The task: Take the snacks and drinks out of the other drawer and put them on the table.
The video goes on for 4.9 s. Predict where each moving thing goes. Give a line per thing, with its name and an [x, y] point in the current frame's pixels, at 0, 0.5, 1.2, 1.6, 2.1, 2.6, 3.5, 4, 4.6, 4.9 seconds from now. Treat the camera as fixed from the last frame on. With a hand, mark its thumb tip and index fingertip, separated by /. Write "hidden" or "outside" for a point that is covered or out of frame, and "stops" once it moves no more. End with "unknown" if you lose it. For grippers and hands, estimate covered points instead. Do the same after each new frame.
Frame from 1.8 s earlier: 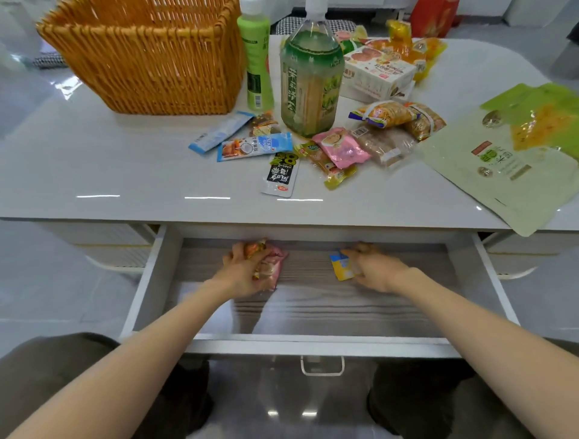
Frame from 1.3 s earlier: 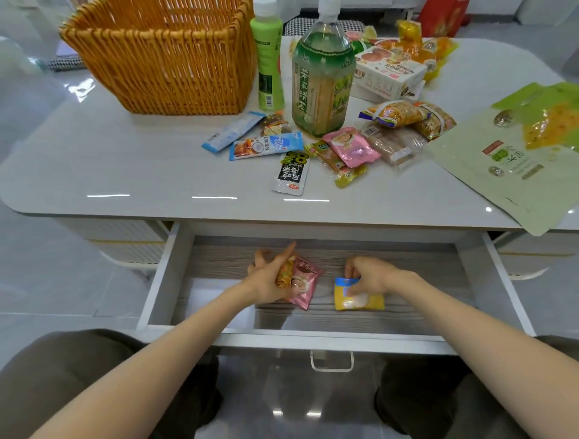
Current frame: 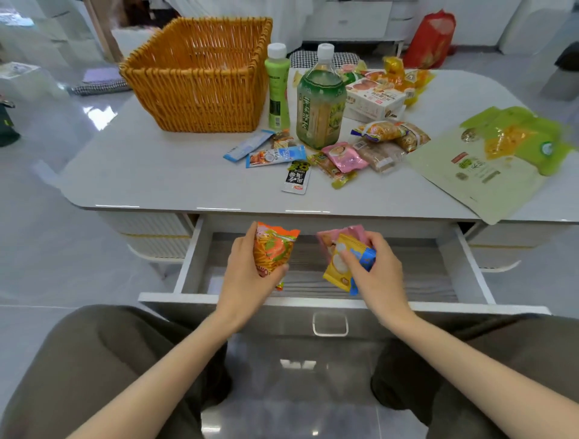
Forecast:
white table drawer: [337, 281] [337, 281] [332, 253] [325, 241] [327, 241] [327, 241] hidden hidden hidden hidden
orange snack packet: [272, 249] [286, 319] [286, 276] [288, 259] [296, 248] [304, 178] [382, 63] [411, 54] [426, 102] [418, 92]
yellow and blue snack packet: [349, 263] [363, 329] [354, 273] [345, 250] [345, 256] [394, 220] [466, 70] [509, 45] [448, 99] [442, 92]
pink snack packet: [339, 240] [333, 312] [332, 263] [332, 237] [334, 228] [361, 201] [414, 101] [478, 76] [454, 117] [418, 93]
left hand: [288, 263]/[259, 218] [289, 351]/[295, 299] [279, 292]/[293, 257] [280, 272]/[288, 242] [295, 270]/[296, 234] [327, 186]/[299, 153] [413, 30]/[381, 35] [443, 22]/[412, 38] [434, 87]/[412, 88] [416, 124]/[375, 118]
right hand: [340, 248]/[349, 240] [348, 317]/[349, 309] [339, 268]/[342, 261] [333, 240]/[339, 236] [334, 241]/[339, 230] [398, 189]/[412, 175] [471, 33]/[470, 52] [515, 27]/[525, 29] [460, 95]/[453, 98] [488, 125]/[481, 118]

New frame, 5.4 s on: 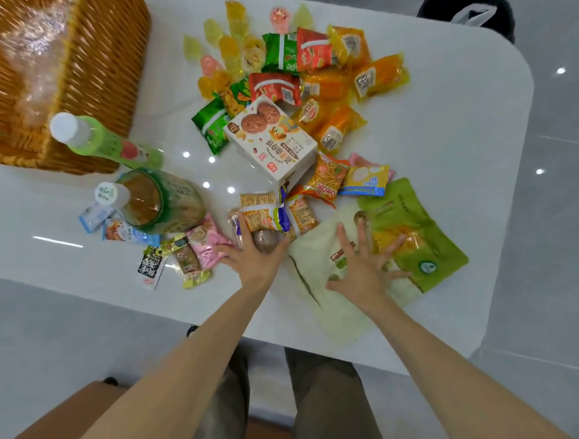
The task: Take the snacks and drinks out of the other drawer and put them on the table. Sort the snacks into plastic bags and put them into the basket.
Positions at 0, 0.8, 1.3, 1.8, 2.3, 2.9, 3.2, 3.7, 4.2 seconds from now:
large pale green pouch: [344, 276] [382, 222] stops
bright green snack pouch: [412, 235] [421, 151] stops
pink candy packet: [208, 242] [208, 242] [227, 229] [240, 209] [228, 199] stops
brown snack in gold wrapper: [187, 260] [179, 249] [182, 261] [192, 246] [196, 238] stops
black and white snack sachet: [151, 264] [151, 264] [153, 260] [158, 237] [149, 246] [149, 246] [149, 246] [149, 246] hidden
blue and white snack sachet: [131, 234] [131, 234] [128, 232] [146, 218] [137, 224] [137, 224] [137, 224] [137, 224] hidden
cracker packet with purple ends: [262, 213] [277, 184] stops
brown snack in clear wrapper: [253, 235] [273, 215] stops
left hand: [288, 235]/[238, 215] [210, 266]/[201, 250] [173, 279]/[118, 230] [175, 246]/[135, 195] [145, 267]/[131, 238] outside/[425, 370] outside outside outside
right hand: [323, 281]/[343, 220] [295, 240]/[297, 222] [181, 285]/[200, 242] [195, 263]/[210, 225] [212, 258]/[218, 221] outside outside unknown

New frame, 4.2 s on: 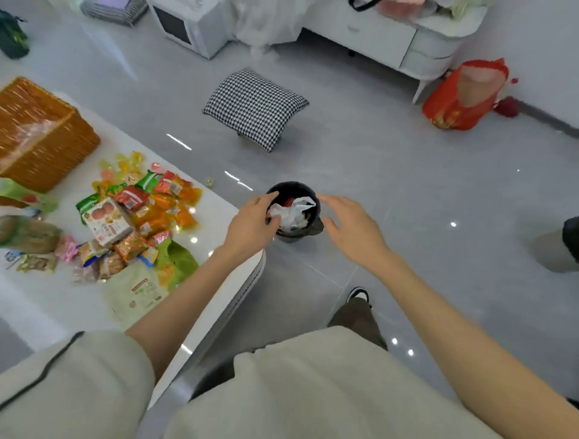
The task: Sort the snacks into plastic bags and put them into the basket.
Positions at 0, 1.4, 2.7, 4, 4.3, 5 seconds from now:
left hand: [279, 213]/[276, 189] [227, 49]/[206, 56] [133, 103]/[118, 120] [180, 146]/[170, 152] [194, 143]/[184, 150] [206, 170]/[198, 178]
right hand: [326, 214]/[319, 191] [229, 27]/[211, 33] [118, 83]/[108, 98] [169, 137]/[164, 143] [185, 141]/[183, 149] [211, 179]/[207, 186]

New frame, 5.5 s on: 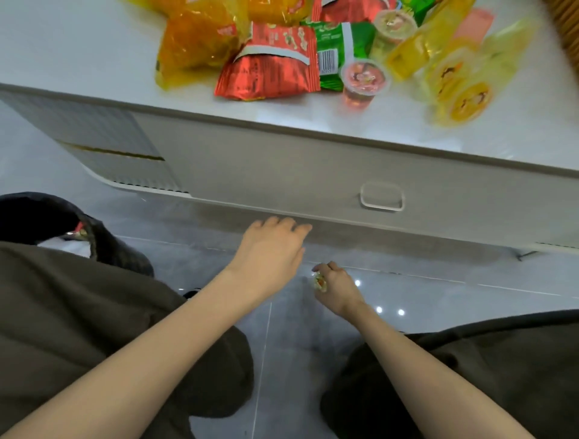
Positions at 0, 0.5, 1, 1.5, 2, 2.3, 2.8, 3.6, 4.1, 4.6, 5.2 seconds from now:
small yellow jelly cup: [319, 282] [389, 239] [431, 82] [399, 26] [409, 4] [409, 4] hidden hidden hidden hidden hidden
red snack packet: [269, 62] [269, 62] [269, 62] [309, 52] [298, 20] [295, 27] [302, 16] [308, 5] outside stops
left hand: [304, 236]/[311, 209] [300, 183]/[310, 152] [319, 27]/outside [356, 51]/outside [326, 29]/outside [305, 52]/outside [300, 32]/outside unknown
right hand: [317, 288]/[314, 268] [370, 259]/[362, 213] [397, 100]/[408, 50] [391, 41]/[389, 18] [355, 81]/[388, 18] [354, 44]/outside [363, 36]/outside outside outside outside outside

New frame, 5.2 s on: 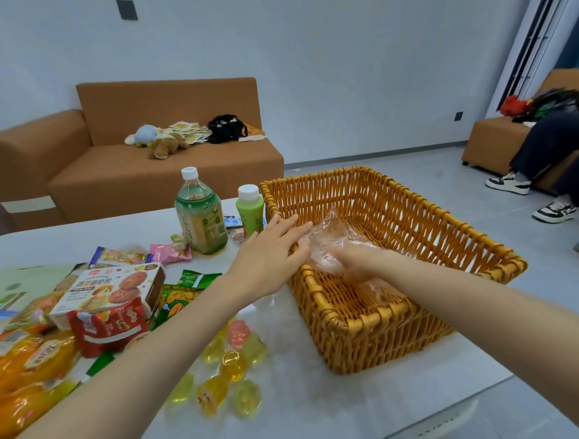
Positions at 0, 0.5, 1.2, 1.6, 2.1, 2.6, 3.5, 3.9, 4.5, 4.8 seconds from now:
clear plastic bag: [337, 246] [338, 157] hidden hidden outside outside outside outside outside outside
left hand: [308, 238]/[312, 217] [284, 214]/[273, 165] unknown
right hand: [345, 277]/[328, 248] [355, 197]/[344, 161] unknown

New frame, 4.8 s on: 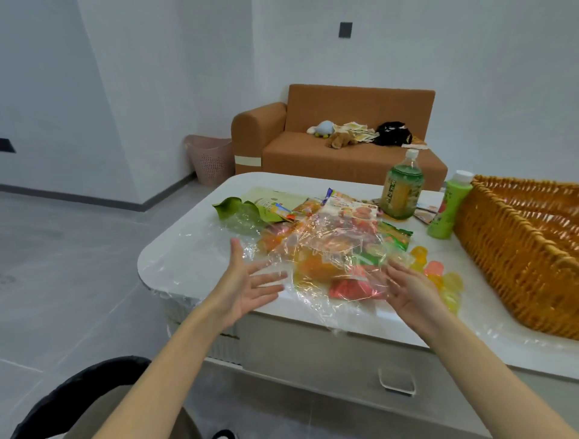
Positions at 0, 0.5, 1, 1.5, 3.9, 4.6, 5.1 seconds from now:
clear plastic bag: [335, 267] [351, 312] [360, 326] [361, 343] [395, 370] [365, 339] [323, 311]
left hand: [242, 238]/[278, 257] [296, 289]/[301, 281] [322, 307]/[309, 277] [331, 326]/[322, 299] [357, 277]/[343, 260] [325, 278]/[326, 275] [286, 252]/[287, 258]
right hand: [383, 271]/[381, 261] [429, 292]/[417, 282] [417, 319]/[410, 318] [409, 332]/[418, 323] [344, 337]/[346, 298] [356, 333]/[352, 288] [397, 284]/[398, 265]

